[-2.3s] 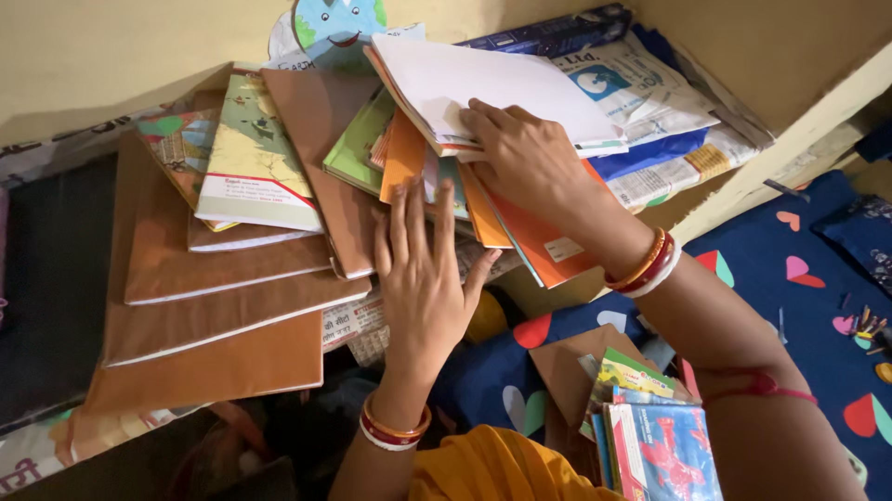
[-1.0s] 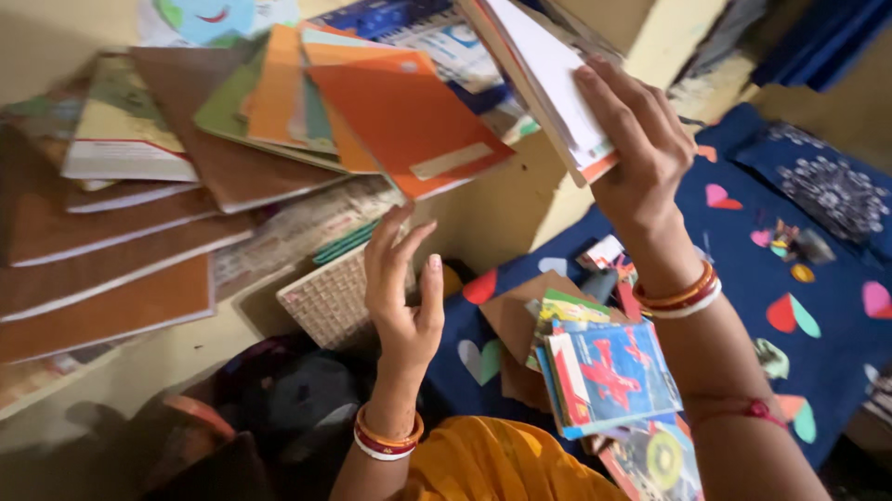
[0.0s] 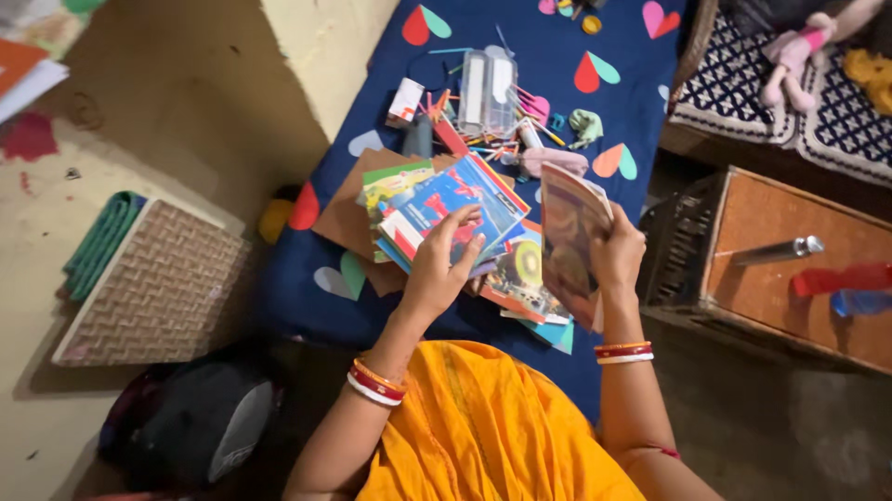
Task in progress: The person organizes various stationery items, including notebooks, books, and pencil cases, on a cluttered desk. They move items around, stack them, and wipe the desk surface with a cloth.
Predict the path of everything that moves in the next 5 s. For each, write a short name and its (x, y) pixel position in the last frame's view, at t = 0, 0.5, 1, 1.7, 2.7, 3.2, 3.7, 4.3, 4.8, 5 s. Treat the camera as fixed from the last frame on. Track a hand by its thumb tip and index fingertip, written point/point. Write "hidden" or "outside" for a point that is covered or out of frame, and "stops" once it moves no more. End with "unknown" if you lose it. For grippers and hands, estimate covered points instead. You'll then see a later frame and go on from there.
stack of thin books with white and purple covers: (574, 244) (556, 287) (537, 286) (518, 296) stops
stack of notebooks with orange cover: (17, 72) (17, 72) (17, 72) (17, 72) (17, 72) (17, 72) (17, 72) outside outside outside
left hand: (481, 236)/(475, 208) (529, 245)/(527, 227) (533, 252)/(533, 230) (516, 226)/(521, 213) (388, 221)/(398, 200) (224, 244)/(233, 219) outside/(1, 258) outside outside outside
right hand: (598, 223)/(604, 201) (587, 259)/(588, 247) (579, 260)/(590, 254) (551, 225)/(547, 214) (457, 198)/(445, 186) (344, 174)/(329, 162) (133, 188)/(72, 161) outside outside outside

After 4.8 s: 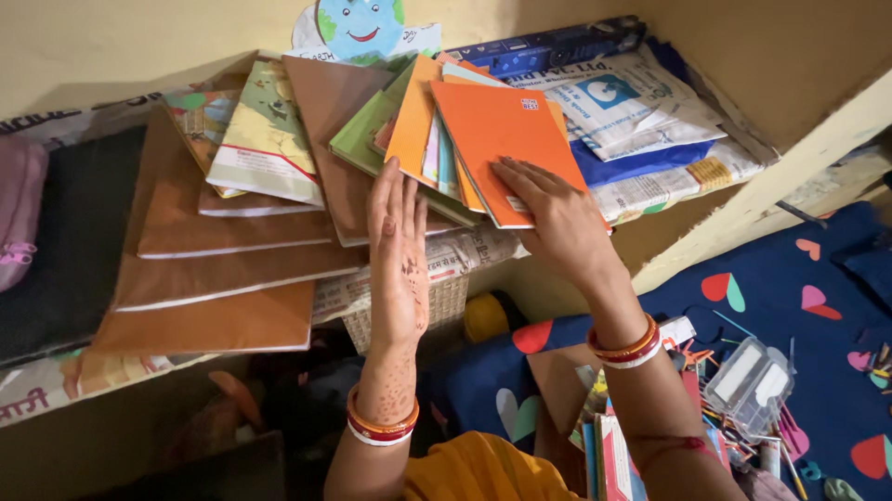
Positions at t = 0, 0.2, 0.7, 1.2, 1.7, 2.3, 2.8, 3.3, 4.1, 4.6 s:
stack of notebooks with orange cover: (491, 142) (482, 136) (475, 114) (468, 123) (479, 124) (514, 149) (642, 287) (845, 461) outside outside
left hand: (388, 223)/(390, 164) (382, 208)/(391, 143) (385, 223)/(378, 161) (373, 206)/(376, 151) (375, 209)/(382, 152) (409, 241)/(409, 179) (510, 343)/(507, 264) (759, 489)/(742, 385) outside outside
right hand: (528, 218)/(499, 160) (504, 218)/(490, 151) (468, 180)/(472, 135) (469, 204)/(475, 140) (503, 211)/(473, 137) (548, 209)/(520, 159) (662, 338)/(674, 310) (828, 500)/(868, 487) outside outside

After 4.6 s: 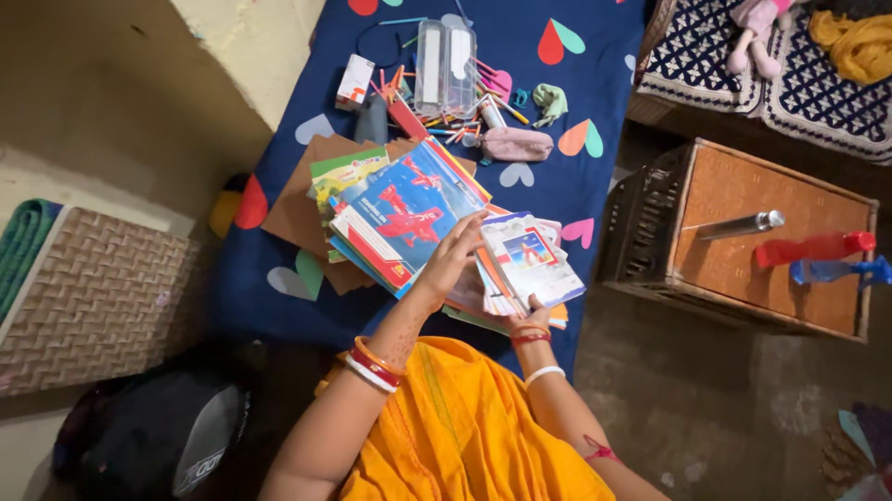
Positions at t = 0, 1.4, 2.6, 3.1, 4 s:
left hand: (472, 221)/(487, 212) (469, 238)/(479, 235) (109, 367)/(134, 330) outside outside
right hand: (532, 287)/(525, 276) (476, 266)/(469, 267) (274, 239)/(264, 248) (76, 303)/(73, 313) outside

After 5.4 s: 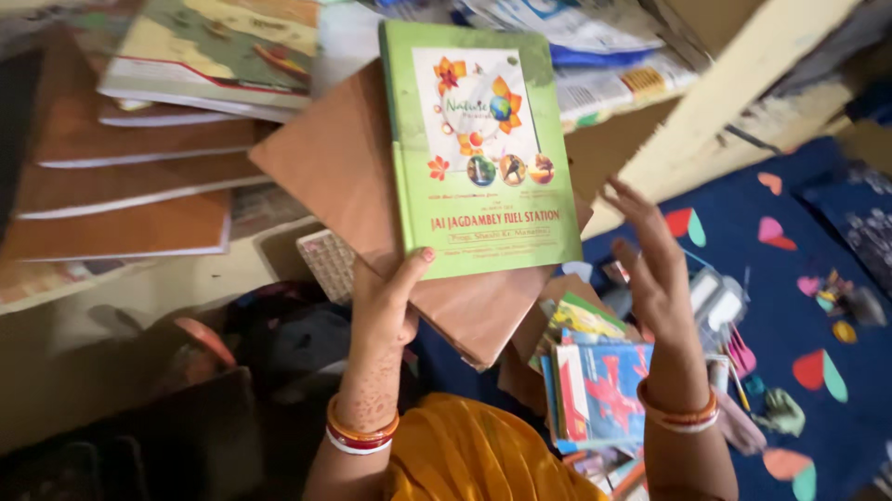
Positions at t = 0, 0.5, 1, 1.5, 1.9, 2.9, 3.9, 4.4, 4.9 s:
green diary with brown-covered notebook: (477, 160) (678, 305) (670, 384) (641, 389) (621, 392) (588, 402) stops
left hand: (432, 252)/(430, 224) (607, 377)/(605, 327) (626, 356)/(608, 310) (629, 378)/(623, 346) (620, 389)/(617, 365) (650, 365)/(657, 362) (376, 252)/(382, 237) (65, 215)/(42, 173) (45, 22)/(53, 8)
right hand: (610, 242)/(605, 195) (744, 376)/(716, 336) (700, 429)/(699, 409) (638, 414)/(634, 397) (616, 409)/(618, 410) (675, 392)/(675, 374) (492, 242)/(480, 232) (312, 139)/(306, 90) (278, 59)/(309, 32)

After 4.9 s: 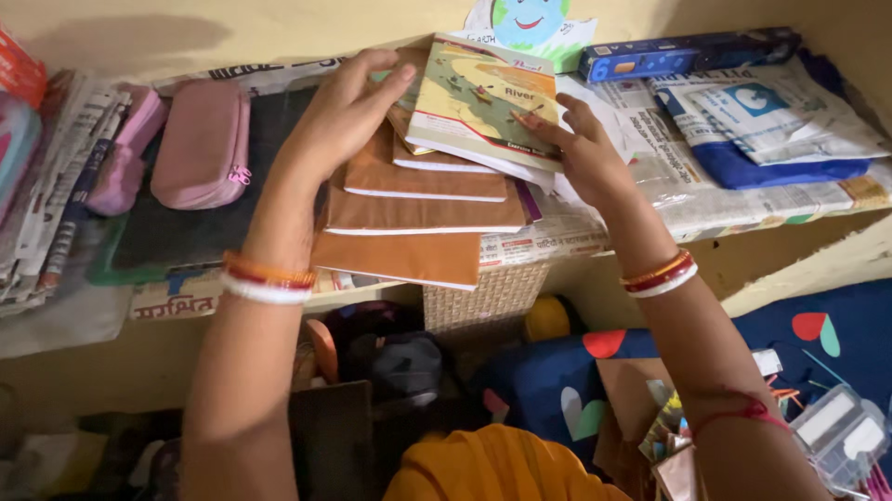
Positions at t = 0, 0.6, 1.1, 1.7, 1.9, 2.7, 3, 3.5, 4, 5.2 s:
stack of books with River kayak cover: (485, 106) (487, 103) (486, 100) (571, 101) (651, 130) outside (856, 486) (778, 498) (766, 499) (772, 481)
left hand: (406, 72)/(392, 56) (439, 59)/(399, 106) (413, 48)/(414, 49) (569, 114)/(562, 84) (654, 159)/(629, 108) outside (833, 499)/(820, 445) (747, 487)/(728, 445) outside/(755, 483) (737, 357)/(740, 333)
right hand: (542, 119)/(559, 96) (532, 118)/(527, 112) (536, 118)/(524, 101) (642, 145)/(628, 105) (737, 185)/(729, 135) outside outside outside outside (758, 380)/(763, 341)

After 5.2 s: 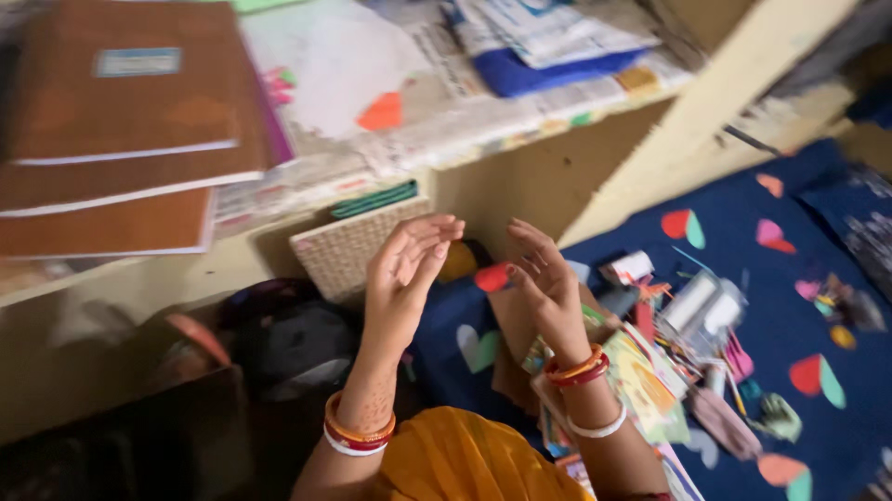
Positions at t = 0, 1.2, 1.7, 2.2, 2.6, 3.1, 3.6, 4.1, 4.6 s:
stack of brown-covered notebooks: (132, 104) (148, 105) (158, 101) (178, 94) (180, 63) (183, 79) (192, 84) (199, 67) (513, 211)
left hand: (444, 246)/(448, 223) outside outside (14, 99)/(34, 84) outside/(19, 30) outside/(71, 67) (76, 91)/(114, 90) (75, 111)/(99, 95) (389, 273)/(402, 228)
right hand: (511, 269)/(512, 232) (200, 116)/(202, 78) (209, 120)/(211, 75) (210, 121)/(212, 75) (229, 80)/(232, 67) (226, 99)/(230, 67) (236, 108)/(236, 63) (288, 135)/(279, 59) (674, 261)/(609, 224)

